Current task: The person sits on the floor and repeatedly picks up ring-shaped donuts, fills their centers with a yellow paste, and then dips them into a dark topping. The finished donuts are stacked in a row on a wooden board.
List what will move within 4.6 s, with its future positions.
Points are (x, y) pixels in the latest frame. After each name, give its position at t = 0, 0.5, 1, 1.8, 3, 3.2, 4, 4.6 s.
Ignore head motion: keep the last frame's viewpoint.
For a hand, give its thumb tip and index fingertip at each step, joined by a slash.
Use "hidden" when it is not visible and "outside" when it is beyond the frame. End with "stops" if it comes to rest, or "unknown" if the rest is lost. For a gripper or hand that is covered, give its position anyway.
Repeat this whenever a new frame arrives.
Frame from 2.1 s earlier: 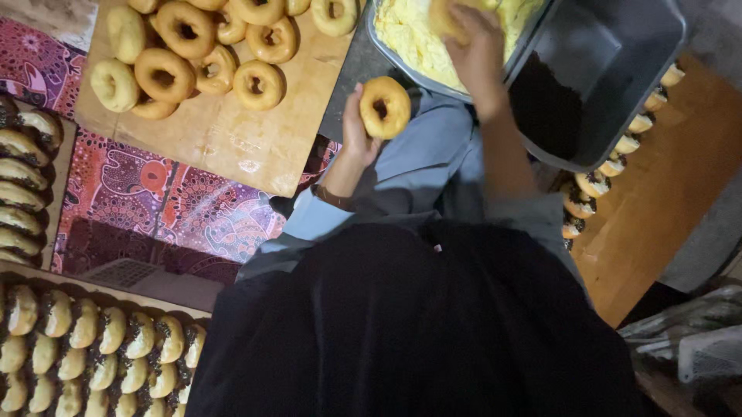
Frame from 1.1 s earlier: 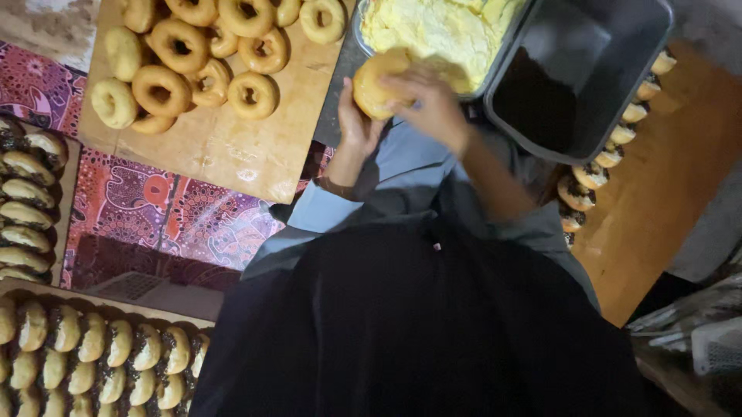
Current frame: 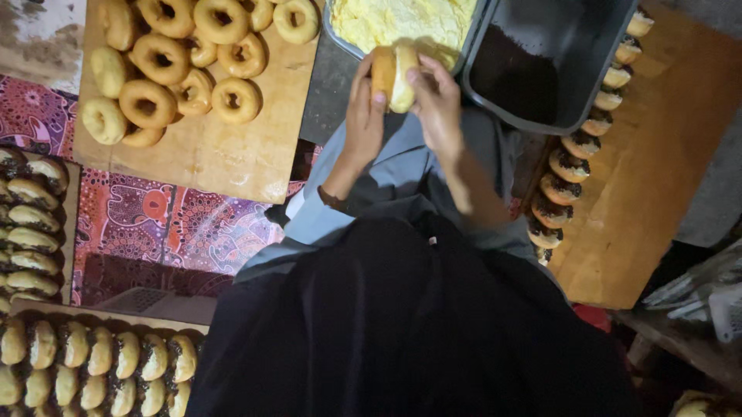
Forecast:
golden ring donut: (383, 76) (387, 98) (406, 106) (419, 122) (422, 114) (444, 132) (496, 56) (600, 236)
yellowish ring donut: (405, 78) (428, 78) (517, 48) (587, 146) (566, 293) (571, 290) stops
left hand: (377, 90)/(379, 67) (366, 82)/(398, 78) (382, 92)/(410, 89) (400, 107)/(422, 107) (415, 97)/(439, 96) (442, 112)/(464, 119) (425, 98)/(443, 101) (436, 96)/(457, 102)
right hand: (411, 73)/(414, 54) (415, 112)/(425, 84) (521, 62)/(519, 44) (599, 169)/(596, 154) (593, 310)/(590, 307) (590, 240)/(603, 240) (498, 62)/(500, 51) (612, 256)/(620, 247)

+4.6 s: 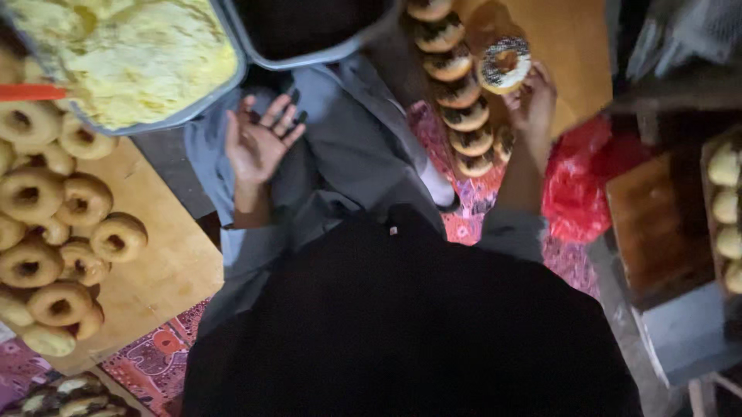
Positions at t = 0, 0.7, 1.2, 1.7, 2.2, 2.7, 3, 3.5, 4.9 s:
golden ring donut: (504, 65) (507, 113) stops
pale ring donut: (48, 339) (48, 339) (48, 339) (48, 339) (48, 339) (50, 398) (66, 314) (193, 197) (147, 80)
golden-brown ring donut: (60, 303) (60, 303) (60, 303) (60, 303) (55, 322) (41, 370) (86, 308) (178, 214) (182, 167)
left hand: (228, 115)/(250, 100) (218, 114)/(243, 99) (216, 114)/(240, 98) (185, 157)/(199, 142) (57, 324)/(56, 347) (17, 385)/(26, 407) (89, 324)/(68, 336) (147, 219)/(153, 215) (147, 194)/(154, 156)
right hand: (524, 78)/(525, 62) (529, 116)/(531, 115) (533, 117)/(534, 115) (501, 97)/(512, 90) (371, 79)/(365, 63) (332, 89)/(336, 79) (263, 146)/(249, 124) (196, 220)/(172, 198) (158, 124)/(120, 116)

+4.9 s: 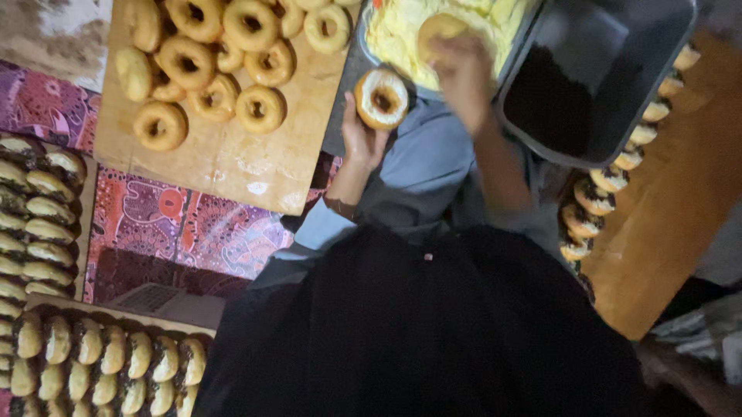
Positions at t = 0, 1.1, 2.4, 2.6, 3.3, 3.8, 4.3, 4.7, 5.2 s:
pale ring donut: (444, 37) (436, 99) (566, 171) (596, 247) (596, 269) hidden hidden hidden (586, 267)
golden-brown ring donut: (381, 98) (423, 91) (458, 129) (462, 130) (474, 148) (540, 112) (537, 69) (626, 185) (615, 240)
left hand: (344, 90)/(375, 75) (407, 93)/(422, 80) (428, 111)/(453, 113) (432, 110)/(455, 111) (446, 121)/(474, 131) (454, 119)/(468, 127) (437, 110)/(457, 113) (441, 109)/(463, 113) (439, 101)/(462, 107)
right hand: (423, 65)/(418, 39) (435, 131)/(459, 98) (598, 191)/(593, 171) (610, 271)/(620, 258) (616, 283)/(620, 280) (563, 122)/(554, 115) (547, 70)/(549, 60) (644, 205)/(642, 189) (637, 251)/(642, 247)

